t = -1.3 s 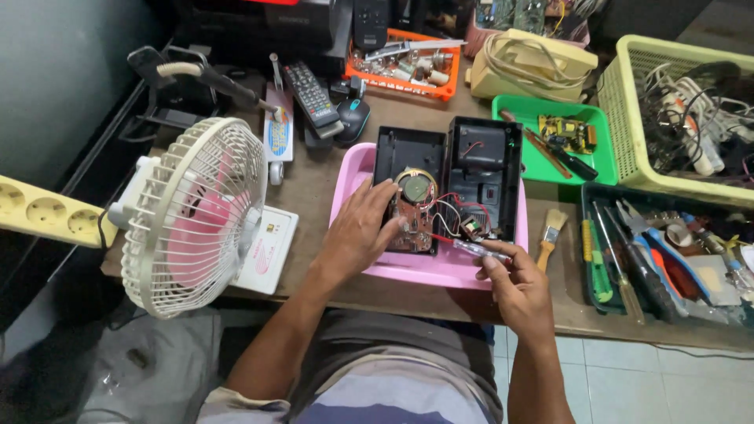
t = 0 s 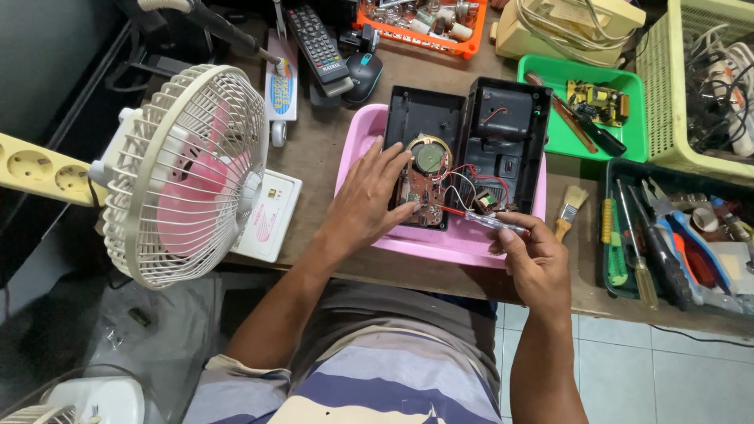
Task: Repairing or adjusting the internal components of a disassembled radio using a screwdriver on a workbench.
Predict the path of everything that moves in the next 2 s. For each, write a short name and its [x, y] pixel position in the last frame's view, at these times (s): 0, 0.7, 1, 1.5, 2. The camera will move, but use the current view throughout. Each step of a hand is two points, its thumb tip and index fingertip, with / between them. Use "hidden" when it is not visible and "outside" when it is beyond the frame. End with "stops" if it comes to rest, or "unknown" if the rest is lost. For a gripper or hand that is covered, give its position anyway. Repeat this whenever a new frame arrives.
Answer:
small screwdriver with clear handle and red shaft: [481, 219] [468, 218] [467, 220] [466, 213] [481, 221]
right hand: [506, 232]/[502, 213] [486, 231]/[483, 211] [484, 233]/[480, 211] [478, 226]/[477, 207] [496, 242]/[493, 220]

